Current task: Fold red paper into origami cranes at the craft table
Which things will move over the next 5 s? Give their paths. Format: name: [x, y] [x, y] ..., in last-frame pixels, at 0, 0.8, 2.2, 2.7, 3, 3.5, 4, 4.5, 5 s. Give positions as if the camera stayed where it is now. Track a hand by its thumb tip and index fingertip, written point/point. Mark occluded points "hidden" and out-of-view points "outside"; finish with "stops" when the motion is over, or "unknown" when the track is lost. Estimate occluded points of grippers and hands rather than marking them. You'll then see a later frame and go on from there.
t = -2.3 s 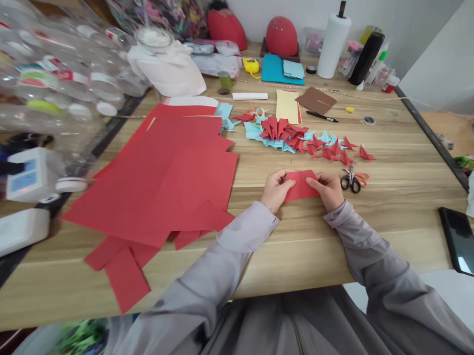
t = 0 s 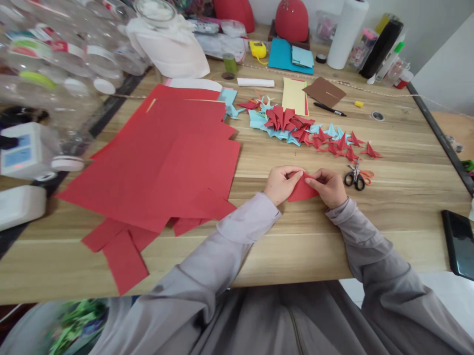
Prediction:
left hand: [303, 172]/[306, 173] [306, 172]/[303, 175] [307, 172]/[305, 175] [311, 175]/[306, 178] [304, 165]/[304, 176] [310, 174]/[304, 179] [308, 170]/[302, 174] [309, 171]/[302, 176] [311, 181]/[307, 174]
right hand: [303, 179]/[310, 183] [307, 175]/[307, 182] [305, 178]/[306, 182] [305, 179]/[307, 183] [306, 179]/[307, 182] [305, 179]/[308, 183] [312, 170]/[320, 182] [304, 179]/[311, 185] [307, 176]/[311, 184]

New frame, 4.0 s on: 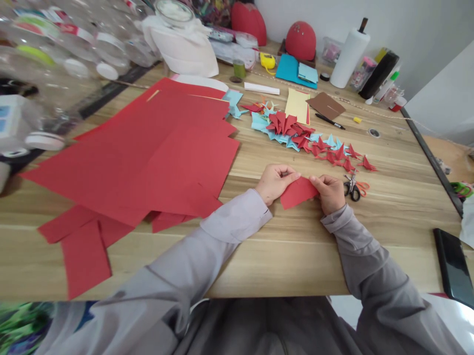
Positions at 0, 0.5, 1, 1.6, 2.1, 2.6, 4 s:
left hand: [306, 174]/[299, 179] [307, 176]/[299, 181] [308, 187]/[304, 180] [307, 176]/[300, 179] [304, 172]/[295, 182] [300, 173]/[296, 168] [309, 180]/[301, 178]
right hand: [310, 175]/[316, 188] [301, 184]/[307, 191] stops

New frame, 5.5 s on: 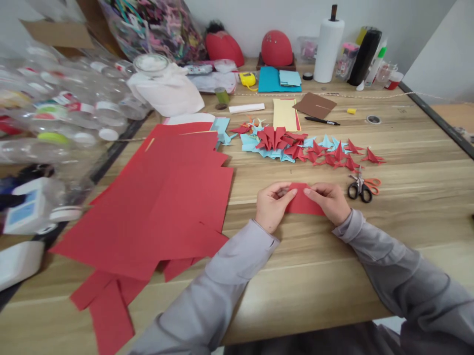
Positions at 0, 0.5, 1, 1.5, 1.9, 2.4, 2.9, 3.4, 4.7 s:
small red paper square: [303, 200] [312, 204] [304, 204] [306, 210] [307, 210] [307, 215] [308, 213] [307, 214] [309, 224]
left hand: [298, 190]/[294, 185] [301, 200]/[312, 195] [300, 188]/[301, 191] [311, 200]/[309, 198] [311, 200]/[305, 204] [311, 202]/[305, 208] [310, 203]/[307, 207] [311, 202]/[306, 206] [315, 211]/[298, 217]
right hand: [303, 191]/[306, 201] [306, 191]/[303, 193] [304, 193]/[305, 194] [303, 197]/[303, 199] [304, 195]/[306, 202] [302, 197]/[306, 202] [303, 194]/[309, 200] [301, 196]/[307, 200] [301, 200]/[316, 210]

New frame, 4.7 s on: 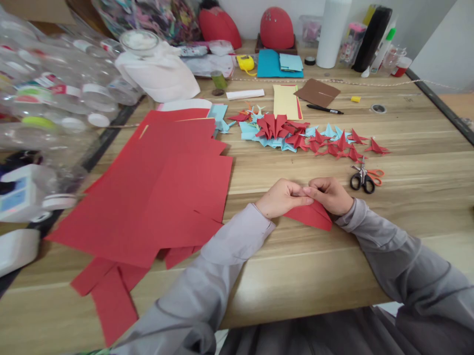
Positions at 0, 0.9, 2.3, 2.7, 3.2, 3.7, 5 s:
small red paper square: [311, 214] [313, 202] [312, 208] [312, 206] [313, 205] [313, 199] [306, 190]
left hand: [317, 201]/[299, 207] [311, 186]/[295, 202] [314, 201]/[308, 206] [312, 195]/[301, 200] [315, 196]/[298, 202] [309, 189]/[283, 201] [307, 183]/[302, 187]
right hand: [303, 189]/[318, 200] [311, 176]/[324, 190] [304, 189]/[319, 201] [303, 189]/[307, 200] [305, 192]/[306, 199] [309, 185]/[307, 191] [308, 185]/[313, 190]

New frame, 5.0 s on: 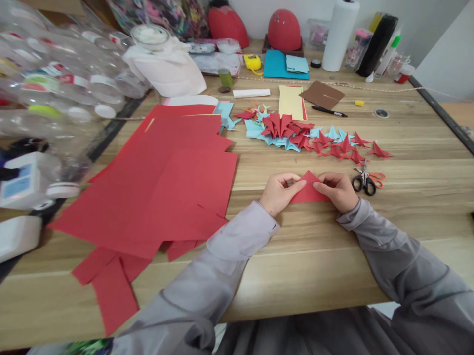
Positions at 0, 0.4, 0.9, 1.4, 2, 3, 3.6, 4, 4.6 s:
small red paper square: [309, 189] [309, 192] [307, 198] [305, 201] [306, 200] [308, 198] [310, 206] stops
left hand: [310, 182]/[305, 186] [311, 185]/[306, 189] [312, 185]/[309, 187] [310, 184]/[308, 189] [312, 182]/[308, 187] [311, 180]/[308, 187] [313, 194]/[307, 199] [314, 192]/[309, 197] [314, 191]/[304, 199]
right hand: [311, 184]/[316, 190] [311, 186]/[316, 192] [307, 188]/[316, 197] [306, 192]/[312, 200] [306, 191]/[313, 199] [308, 187]/[312, 194] [306, 189]/[313, 193] stops

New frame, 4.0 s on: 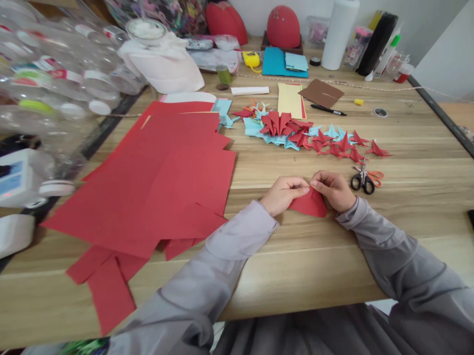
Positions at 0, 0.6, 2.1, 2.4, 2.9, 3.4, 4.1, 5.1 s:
left hand: [313, 190]/[308, 195] [313, 189]/[303, 197] [319, 193]/[306, 197] [320, 193]/[304, 199] [316, 195]/[307, 199] [321, 193]/[298, 200] [322, 195]/[294, 198] [321, 197]/[304, 202]

